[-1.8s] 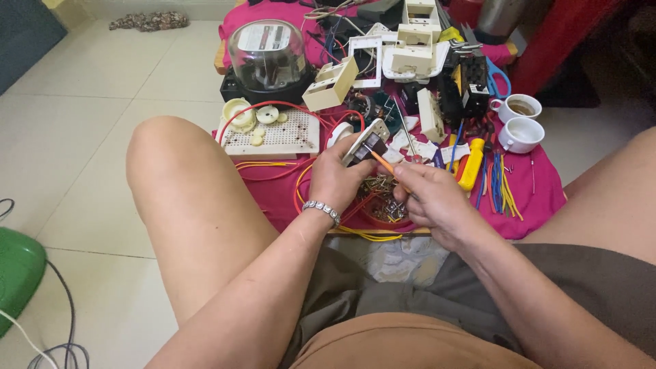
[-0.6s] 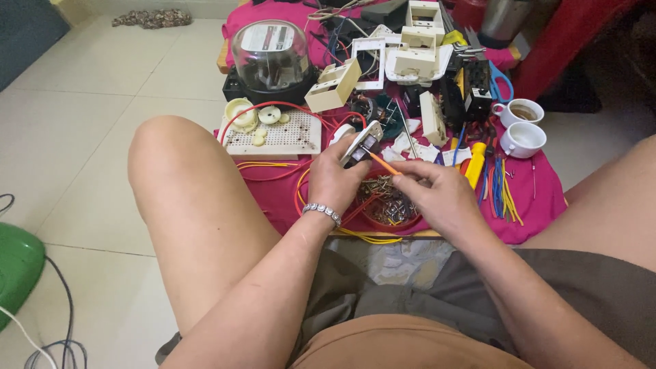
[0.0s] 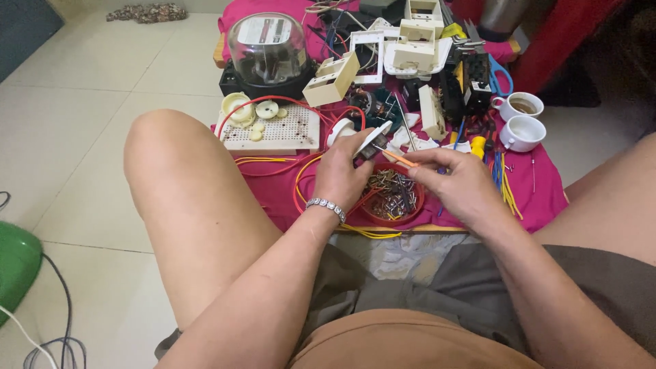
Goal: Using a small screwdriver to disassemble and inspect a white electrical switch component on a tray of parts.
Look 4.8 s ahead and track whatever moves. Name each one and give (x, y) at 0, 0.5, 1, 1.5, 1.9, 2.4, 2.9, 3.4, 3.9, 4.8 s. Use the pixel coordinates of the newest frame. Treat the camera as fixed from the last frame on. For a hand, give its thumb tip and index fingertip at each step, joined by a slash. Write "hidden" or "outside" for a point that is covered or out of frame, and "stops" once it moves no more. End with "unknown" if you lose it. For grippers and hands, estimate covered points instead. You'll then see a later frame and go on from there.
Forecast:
white switch faceplate: (372, 137) (370, 135) (371, 138) (389, 149) (384, 146) (383, 145) (351, 120) (347, 122) (353, 122) (361, 125)
small orange screwdriver: (402, 160) (395, 161) (398, 160) (408, 154) (394, 149) (395, 156) (394, 148) (380, 145) (381, 148) (384, 150)
dark square socket module: (372, 148) (370, 146) (371, 148) hidden hidden hidden (350, 129) (349, 133) (354, 134) (358, 137)
left hand: (369, 161)/(374, 129) (371, 159)/(371, 125) (368, 159)/(372, 126) (386, 168)/(393, 139) (377, 170)/(383, 139) (371, 169)/(377, 142) (359, 145)/(345, 119) (365, 143)/(347, 120) (369, 143)/(352, 116) (370, 147)/(359, 117)
right hand: (412, 169)/(408, 152) (409, 169)/(399, 167) (410, 172)/(401, 163) (396, 160)/(396, 148) (389, 155)/(391, 149) (388, 164)/(393, 159) (397, 164)/(395, 148) (388, 160)/(382, 145) (390, 159)/(382, 151) (395, 163)/(386, 156)

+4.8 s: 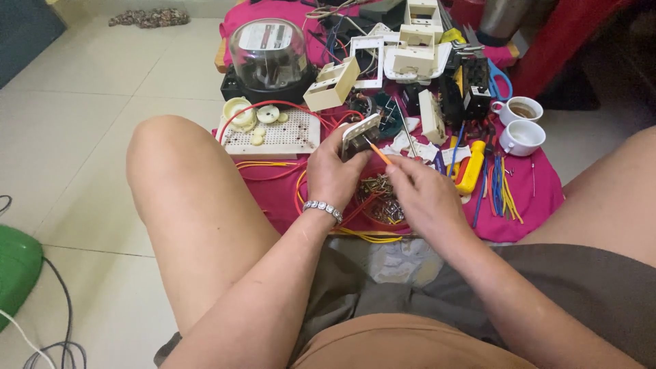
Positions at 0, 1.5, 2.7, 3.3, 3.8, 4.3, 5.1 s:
white switch faceplate: (360, 131) (364, 137) (373, 143) (353, 139) (367, 135) stops
small orange screwdriver: (383, 157) (389, 163) (404, 162) (391, 161) (384, 160) (389, 167) (390, 169)
dark square socket module: (358, 144) (361, 150) (372, 156) (353, 139) (361, 146) stops
left hand: (369, 153)/(358, 124) (368, 157)/(367, 127) (374, 164)/(376, 135) (362, 149)/(343, 122) (372, 158)/(362, 125) stops
right hand: (393, 169)/(385, 162) (399, 173)/(391, 167) (398, 179)/(391, 164) (391, 176)/(389, 157) (391, 171)/(385, 158) (397, 165)/(387, 171) (391, 183)/(391, 161)

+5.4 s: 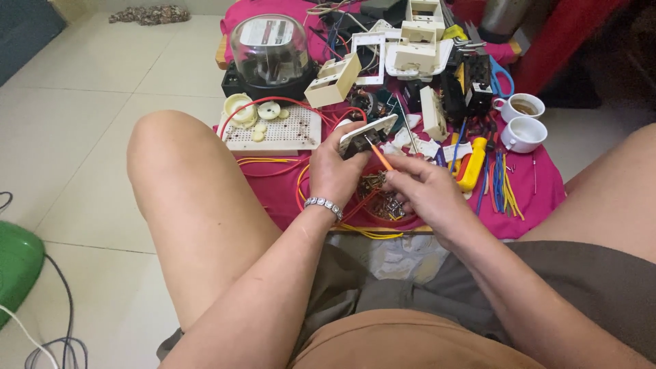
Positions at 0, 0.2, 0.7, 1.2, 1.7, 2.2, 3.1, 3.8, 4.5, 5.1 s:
white switch faceplate: (368, 132) (367, 132) (367, 131) (370, 134) (376, 142) (353, 120) (366, 125) stops
small orange screwdriver: (383, 160) (389, 159) (385, 157) (391, 164) (399, 162) (392, 154) (384, 160) (385, 161) (387, 168) (387, 159)
dark square socket module: (361, 144) (360, 142) (360, 143) (364, 146) (367, 154) (347, 132) (358, 143) stops
left hand: (369, 154)/(365, 121) (369, 154)/(365, 120) (368, 154)/(364, 122) (368, 157)/(368, 126) (369, 160)/(378, 132) (359, 143)/(336, 121) (369, 151)/(356, 122) (372, 152)/(361, 123) (372, 150)/(361, 122) (374, 159)/(362, 131)
right hand: (387, 175)/(387, 160) (390, 174)/(391, 154) (391, 167)/(387, 156) (386, 179)/(388, 156) (392, 172)/(389, 151) (395, 175)/(392, 155) (389, 173)/(386, 162) (390, 171)/(385, 160) (384, 166)/(372, 166) (392, 172)/(386, 153)

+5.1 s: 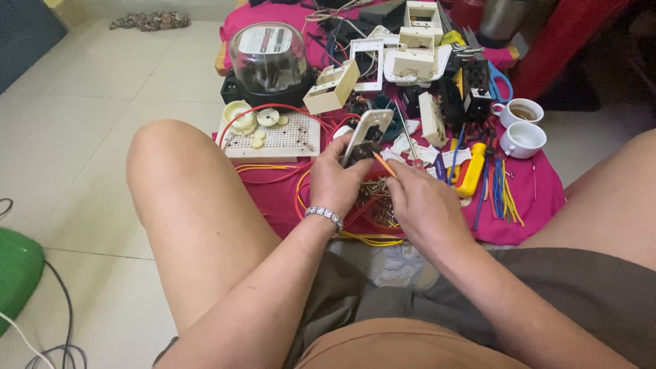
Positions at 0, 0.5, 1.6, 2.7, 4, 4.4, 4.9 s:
right hand: (391, 179)/(386, 160) (387, 178)/(386, 168) (393, 186)/(392, 163) (401, 177)/(390, 174) (389, 188)/(389, 167) (392, 194)/(389, 167) (391, 186)/(387, 168)

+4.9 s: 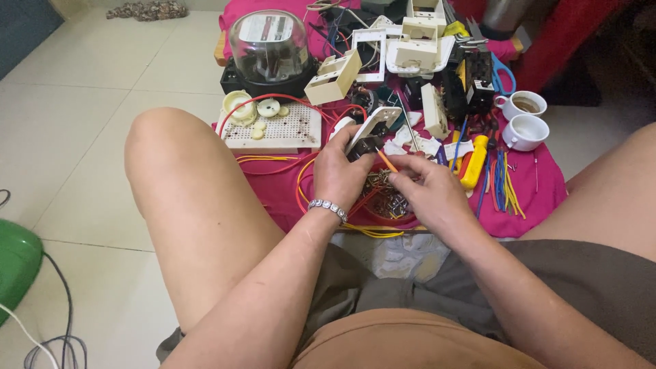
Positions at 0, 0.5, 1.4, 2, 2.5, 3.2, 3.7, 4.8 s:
small orange screwdriver: (390, 164) (390, 167) (387, 176) (390, 166) (412, 161) (389, 152) (384, 163) (390, 160)
dark square socket module: (366, 147) (365, 149) (368, 157) (363, 152) (380, 148) (358, 141) (362, 144) (356, 143)
left hand: (372, 155)/(365, 127) (370, 155)/(364, 130) (372, 165)/(367, 141) (369, 160)/(362, 137) (389, 152)/(375, 129) (367, 147)/(355, 123) (371, 150)/(360, 123) (365, 150)/(354, 125)
right hand: (393, 177)/(390, 159) (392, 182)/(389, 160) (386, 192)/(383, 172) (394, 178)/(389, 167) (382, 172)/(395, 154) (397, 165)/(392, 156) (390, 170)/(384, 163) (398, 170)/(392, 167)

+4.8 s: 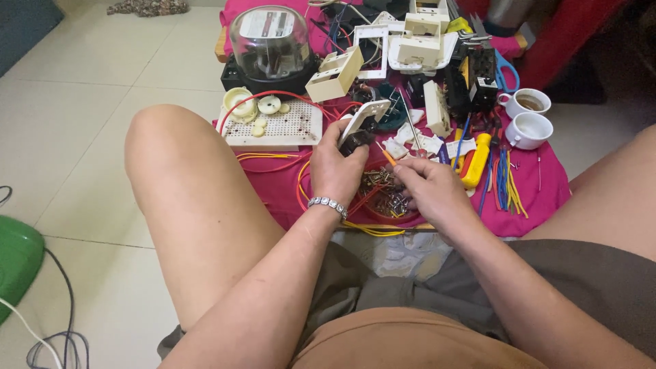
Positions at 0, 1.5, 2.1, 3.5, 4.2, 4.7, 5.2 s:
white switch faceplate: (363, 123) (376, 145) (375, 150) (353, 149) (320, 144) (323, 139) (344, 141)
small orange screwdriver: (391, 159) (418, 155) (418, 153) (457, 162) (466, 102) (441, 122) (437, 123)
dark square socket module: (357, 141) (386, 158) (388, 158) (427, 153) (427, 134) (393, 146) (393, 146)
left hand: (366, 148)/(355, 123) (395, 149)/(374, 141) (372, 136)/(379, 143) (366, 142)/(355, 145) (323, 145)/(295, 138) (324, 135)/(303, 126) (335, 137)/(326, 118)
right hand: (398, 169)/(393, 165) (381, 172)/(400, 143) (386, 169)/(406, 137) (434, 152)/(437, 151) (434, 126)/(447, 120) (420, 142)/(425, 132) (448, 132)/(442, 114)

